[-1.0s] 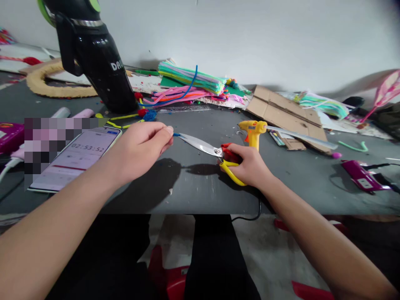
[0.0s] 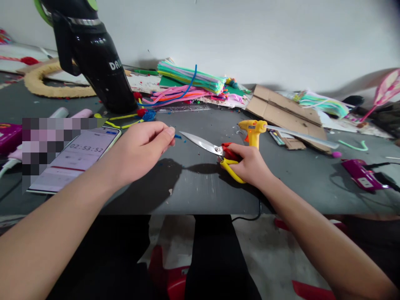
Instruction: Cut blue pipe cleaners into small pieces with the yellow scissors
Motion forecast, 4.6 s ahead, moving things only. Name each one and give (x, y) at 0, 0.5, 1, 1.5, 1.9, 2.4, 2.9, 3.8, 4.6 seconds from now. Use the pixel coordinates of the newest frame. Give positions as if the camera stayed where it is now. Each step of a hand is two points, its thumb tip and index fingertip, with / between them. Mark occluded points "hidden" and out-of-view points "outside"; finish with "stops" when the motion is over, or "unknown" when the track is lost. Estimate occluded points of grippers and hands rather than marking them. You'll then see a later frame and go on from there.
left hand: (174, 132)/(164, 150) (174, 133)/(167, 149) (174, 134)/(166, 148) (175, 135)/(167, 149) (174, 133)/(166, 148) (175, 132)/(167, 149) (177, 132)/(168, 148) (171, 131)/(160, 151) (172, 133)/(157, 154)

